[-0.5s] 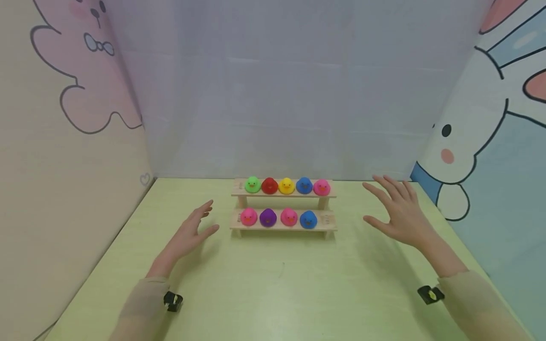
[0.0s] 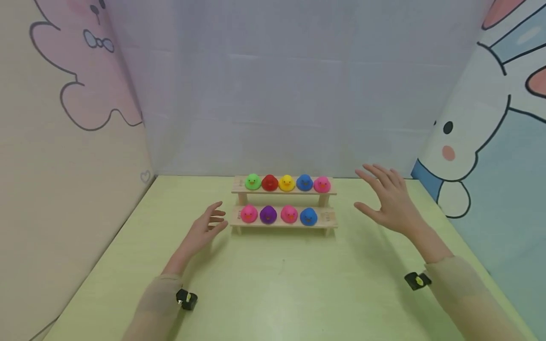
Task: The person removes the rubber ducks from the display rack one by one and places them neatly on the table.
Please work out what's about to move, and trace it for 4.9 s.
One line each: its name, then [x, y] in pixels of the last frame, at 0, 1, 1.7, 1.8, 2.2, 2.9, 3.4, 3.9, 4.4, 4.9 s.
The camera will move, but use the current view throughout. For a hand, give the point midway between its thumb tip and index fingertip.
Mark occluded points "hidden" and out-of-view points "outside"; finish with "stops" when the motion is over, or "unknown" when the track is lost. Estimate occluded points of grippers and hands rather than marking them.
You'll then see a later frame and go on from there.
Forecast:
pink rubber duck: [322, 185] [322, 185] [322, 185] [322, 185] [321, 184] [322, 185] [321, 184] [321, 184] [322, 185] [331, 178]
right hand: [355, 188] [336, 178] [325, 181] [323, 182] [322, 183] [321, 183] [321, 182] [321, 181] [321, 181] [332, 175]

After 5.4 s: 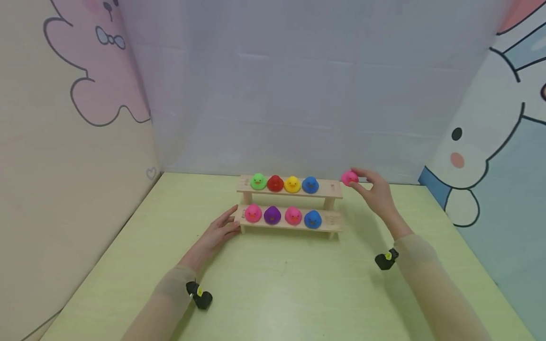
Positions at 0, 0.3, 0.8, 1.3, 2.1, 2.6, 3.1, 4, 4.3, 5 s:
pink rubber duck: [349, 178] [353, 187] [352, 199] [350, 203] [349, 205] stops
right hand: [350, 176] [352, 184] [352, 196] [351, 199] [350, 203] [350, 202] [351, 201] [348, 175] [341, 172] [324, 174]

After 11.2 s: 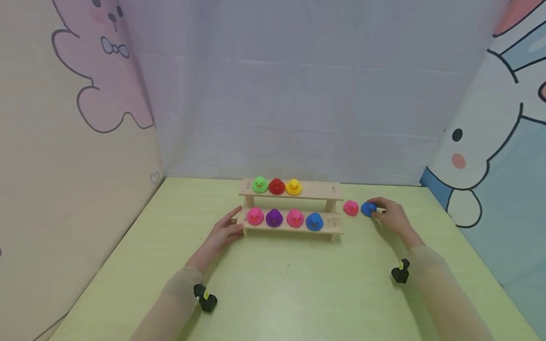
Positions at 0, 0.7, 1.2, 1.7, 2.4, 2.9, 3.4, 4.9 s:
right hand: [369, 207] [369, 208] [371, 200] [365, 187] [324, 168] [299, 175] [292, 182] [294, 181]

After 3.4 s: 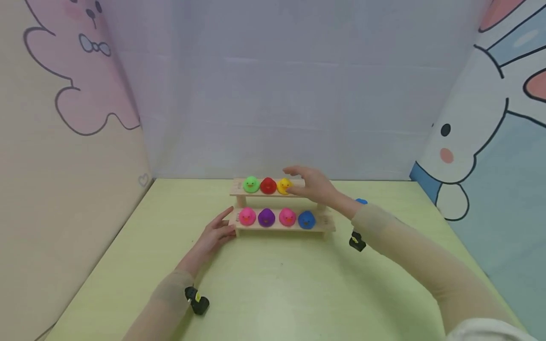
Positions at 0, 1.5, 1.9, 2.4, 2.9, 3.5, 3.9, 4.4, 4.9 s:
yellow rubber duck: [284, 187] [288, 182] [307, 177] [326, 172] [348, 169] [370, 173] [378, 182] [381, 192] [380, 201]
right hand: [283, 182] [286, 180] [305, 175] [325, 171] [347, 168] [369, 173] [377, 181] [380, 190] [380, 198]

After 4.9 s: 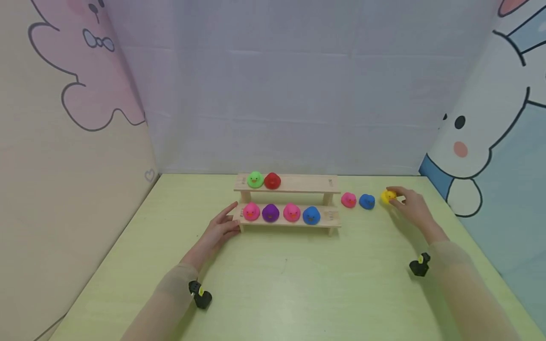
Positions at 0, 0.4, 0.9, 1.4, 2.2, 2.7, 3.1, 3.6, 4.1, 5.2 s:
right hand: [387, 194] [387, 197] [387, 198] [388, 200] [387, 199] [390, 198] [386, 190] [370, 178] [343, 172] [277, 176]

